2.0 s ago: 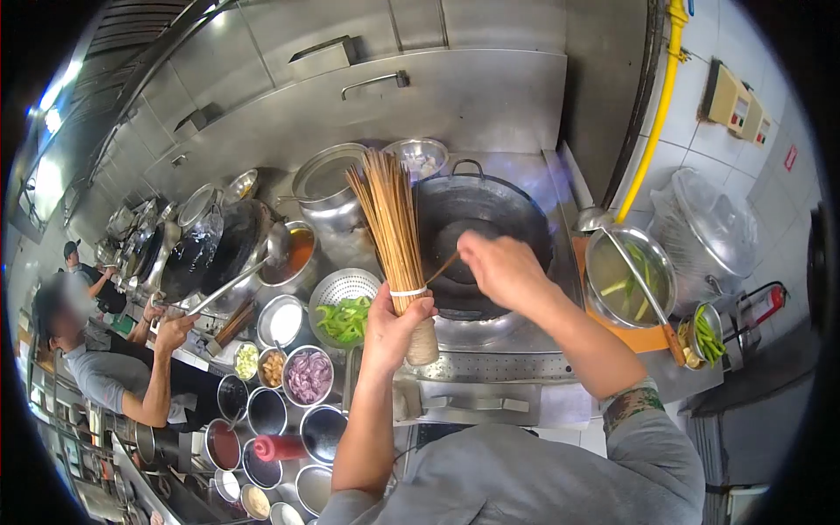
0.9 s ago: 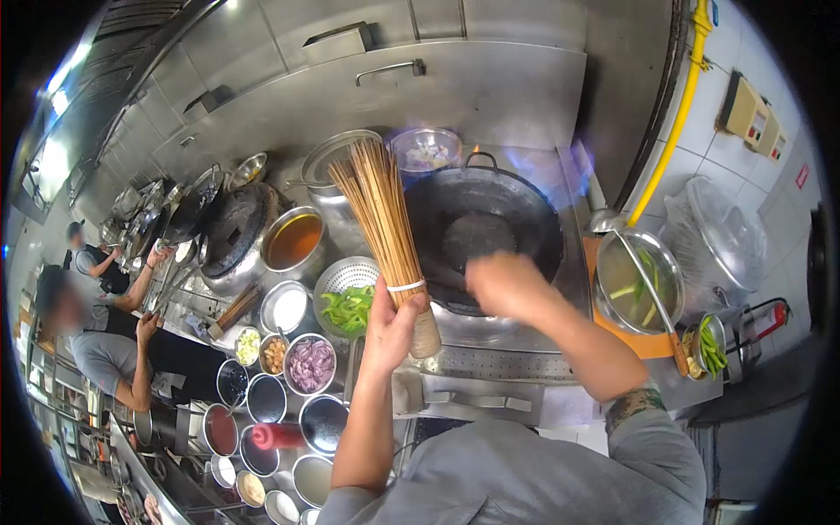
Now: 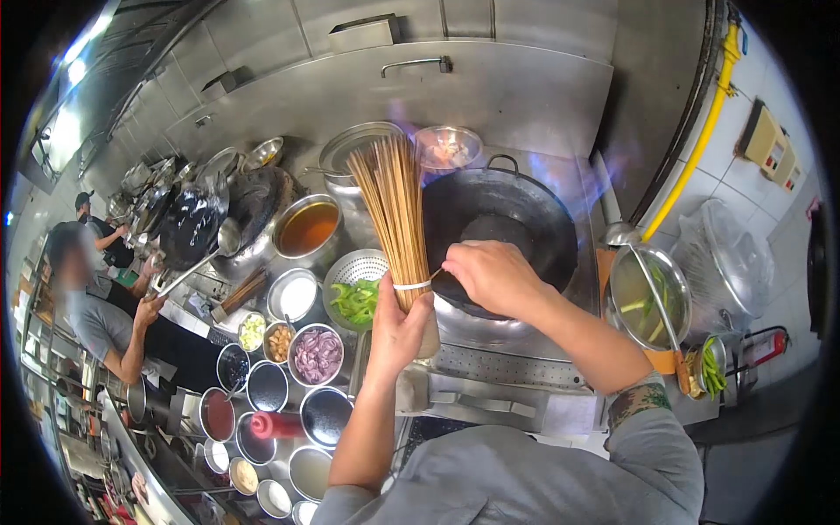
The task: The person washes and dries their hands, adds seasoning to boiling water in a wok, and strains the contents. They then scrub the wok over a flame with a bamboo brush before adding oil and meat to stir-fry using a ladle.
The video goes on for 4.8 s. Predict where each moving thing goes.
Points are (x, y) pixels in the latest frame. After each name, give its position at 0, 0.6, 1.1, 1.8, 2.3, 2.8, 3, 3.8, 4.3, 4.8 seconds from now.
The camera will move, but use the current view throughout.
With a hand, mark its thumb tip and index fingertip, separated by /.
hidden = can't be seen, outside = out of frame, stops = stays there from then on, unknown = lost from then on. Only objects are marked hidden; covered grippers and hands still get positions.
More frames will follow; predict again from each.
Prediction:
bamboo wok brush: (404, 245) (412, 238) (390, 250) (425, 223) (420, 227) (456, 235) (515, 225) (517, 220) (480, 223) (512, 225)
left hand: (426, 296)/(405, 268) (431, 294)/(418, 266) (373, 270)/(407, 262) (419, 262)/(459, 254) (419, 259)/(428, 254) (441, 261)/(467, 251) (489, 312)/(482, 286) (516, 321)/(509, 321) (515, 323)/(507, 321) (512, 283)/(502, 273)
right hand: (445, 279)/(458, 279) (447, 295)/(457, 306) (496, 116)/(519, 90) (435, 309)/(448, 270) (444, 316)/(471, 268) (482, 324)/(471, 292) (538, 298)/(534, 267) (529, 236)/(533, 237) (498, 239)/(503, 225) (549, 248)/(535, 244)

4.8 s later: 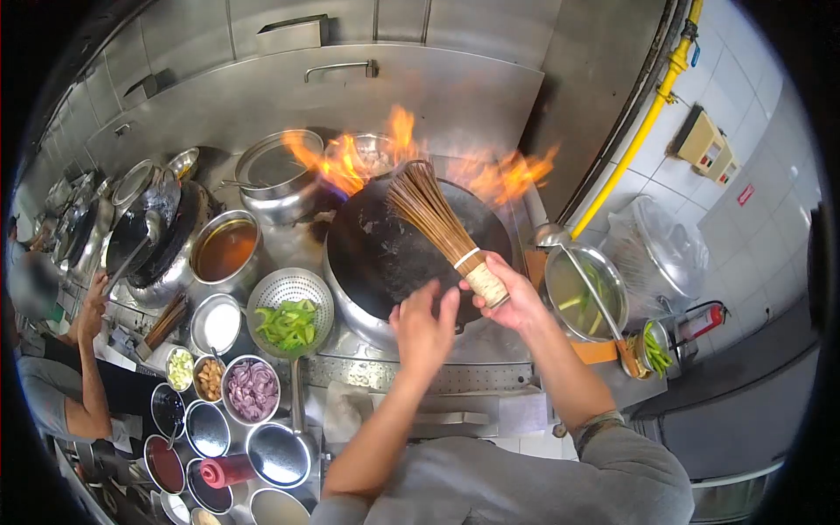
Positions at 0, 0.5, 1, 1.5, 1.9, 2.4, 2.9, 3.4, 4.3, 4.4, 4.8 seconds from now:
bamboo wok brush: (449, 236) (433, 240) (435, 237) (428, 241) (429, 247) (421, 239) (417, 242) (392, 267) (432, 244) (451, 267) (446, 227)
left hand: (456, 297)/(442, 287) (444, 273)/(456, 280) (460, 278)/(466, 287) (438, 262)/(455, 277) (434, 265)/(438, 280) (438, 264)/(450, 277) (426, 265)/(441, 276) (419, 274)/(431, 279) (451, 341)/(441, 328) (449, 336)/(438, 330) (447, 337)/(436, 335)
right hand: (490, 257)/(474, 254) (470, 270)/(445, 269) (479, 274)/(450, 284) (472, 281)/(445, 267) (471, 286)/(437, 296) (471, 284)/(437, 269) (458, 296)/(437, 261) (433, 339)/(461, 267) (461, 268)/(454, 260) (474, 268)/(466, 259) (458, 251)/(450, 245)

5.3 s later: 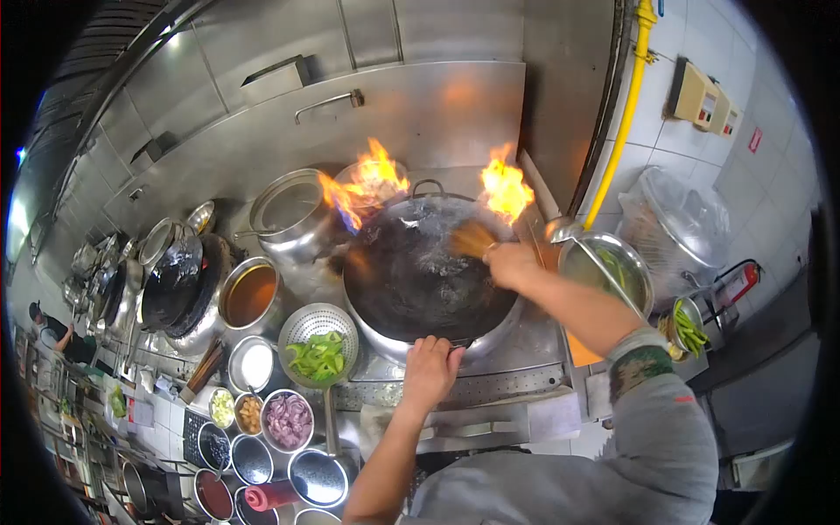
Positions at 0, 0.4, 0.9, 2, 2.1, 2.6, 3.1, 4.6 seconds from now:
bamboo wok brush: (482, 245) (468, 278) (525, 218) (541, 354) (537, 350) (542, 347) (574, 273) (448, 254)
black wok: (432, 269) (435, 270) (430, 274) (401, 215) (403, 246) (437, 280) (388, 200) (431, 272)
left hand: (461, 353)/(450, 352) (479, 349)/(459, 350) (469, 362)/(447, 369) (382, 244)/(355, 251) (429, 298)/(399, 306) (475, 359)/(455, 363) (392, 270)/(378, 276) (468, 351)/(458, 350)
right hand: (501, 269)/(501, 266) (498, 286)/(494, 281) (565, 243)/(556, 224) (552, 387)/(562, 365) (544, 386)/(559, 360) (551, 386)/(557, 362) (516, 365)/(516, 341) (459, 276)/(456, 258)

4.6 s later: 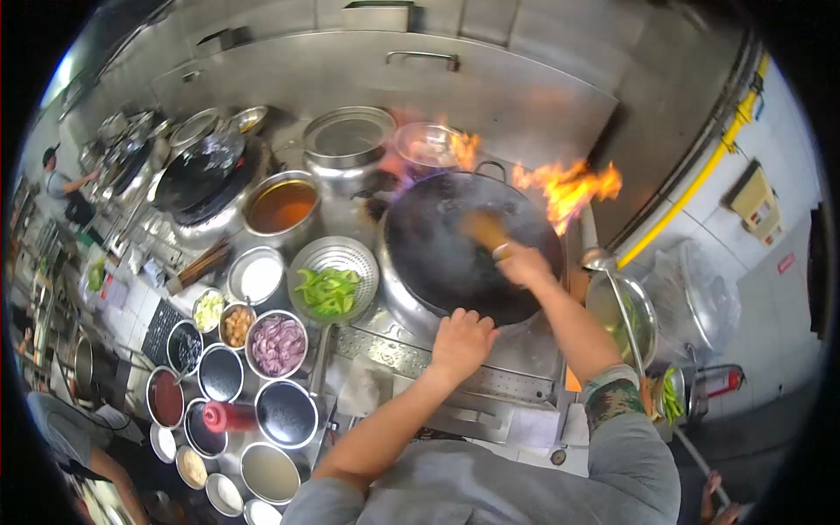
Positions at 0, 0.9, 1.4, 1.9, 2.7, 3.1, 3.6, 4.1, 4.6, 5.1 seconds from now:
bamboo wok brush: (492, 239) (540, 371) stops
long steel ladle with wooden grip: (627, 322) (627, 322) (581, 270) (335, 238) (410, 241) (522, 275) (417, 215) (219, 327) (149, 421) (227, 468)
left hand: (495, 334)/(486, 330) (481, 326)/(474, 325) (380, 374)/(375, 381) (396, 383)/(351, 365) (387, 384)/(365, 373) (388, 437)/(357, 417) (322, 498)/(303, 483) outside unknown
right hand: (502, 262)/(504, 245) (594, 383)/(610, 366) (597, 349)/(597, 327) (341, 287)/(345, 253) (443, 310)/(431, 276) (547, 342)/(548, 306) (434, 293)/(427, 258) (243, 448)/(218, 414) outside/(193, 524) outside

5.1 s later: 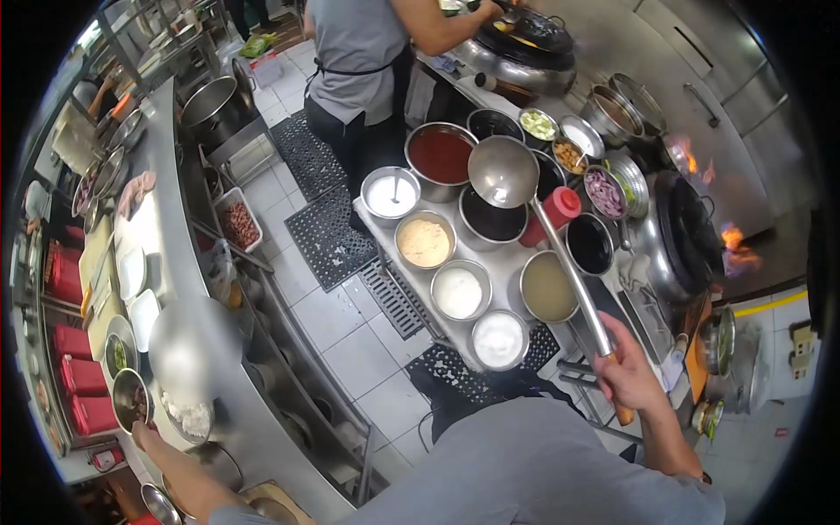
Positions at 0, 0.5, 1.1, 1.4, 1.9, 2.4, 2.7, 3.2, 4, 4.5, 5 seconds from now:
long steel ladle with wooden grip: (560, 256) (572, 272) (674, 248) (716, 254) (733, 280) (741, 357) (735, 362) (748, 338) (731, 292) (738, 356) (741, 338)
small steel bowl: (131, 400) (209, 326) (650, 188) (717, 222) (724, 222) (714, 213) (721, 226) (724, 239) (729, 221) (722, 231) (725, 246)
portion of sliced meat: (136, 404) (209, 328) (596, 179) (682, 212) (698, 217) (684, 238) stops
left hand: (136, 418)/(139, 415) (194, 367)/(194, 373) (590, 190)/(582, 199) (685, 211)/(683, 213) (707, 211)/(709, 201) (695, 207)/(692, 200) (701, 217)/(696, 219) (703, 230)/(700, 231) (710, 219)/(710, 216) (704, 222)/(701, 221) (707, 236)/(704, 237)
right hand: (596, 363)/(596, 317) (597, 364)/(594, 324) (685, 358)/(676, 317) (704, 343)/(711, 316) (719, 342)/(730, 321) (726, 382)/(731, 379) (722, 382)/(724, 382) (743, 371)/(740, 364) (718, 347)/(729, 328) (723, 381)/(728, 375) (732, 376)/(730, 369)

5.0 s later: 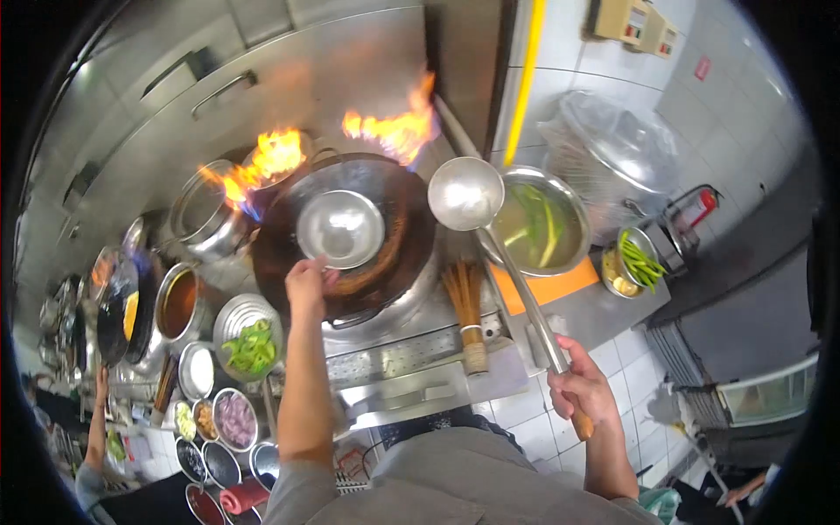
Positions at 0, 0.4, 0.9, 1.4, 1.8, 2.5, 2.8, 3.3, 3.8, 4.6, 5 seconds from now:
black wok: (345, 239) (345, 239) (345, 239) (345, 239) (345, 239) (343, 241) (346, 257) (338, 248) stops
long steel ladle with wooden grip: (514, 276) (429, 259) (405, 259) (366, 304) (375, 313) (399, 238) (419, 213) (391, 234) (256, 298) (227, 469) (229, 470)
small steel bowl: (340, 230) (335, 240) (254, 244) outside outside outside stops
portion of sliced meat: (343, 244) (343, 244) (343, 244) (343, 244) (343, 244) (343, 244) (342, 249) (328, 257) stops
left hand: (320, 255)/(320, 264) (311, 260)/(308, 263) (270, 276)/(277, 272) outside outside (368, 329)/(344, 318) (380, 330)/(362, 336) (281, 395)/(261, 389) (241, 442)/(237, 442) (246, 516)/(244, 518) (253, 519)/(251, 521)
right hand: (553, 379)/(550, 338) (496, 359)/(485, 310) (495, 309)/(467, 277) (435, 329)/(409, 303) (438, 334)/(407, 306) (471, 283)/(448, 246) (490, 269)/(470, 228) (453, 300)/(441, 259) (346, 377)/(330, 329) (283, 486)/(259, 464) (284, 487)/(261, 466)

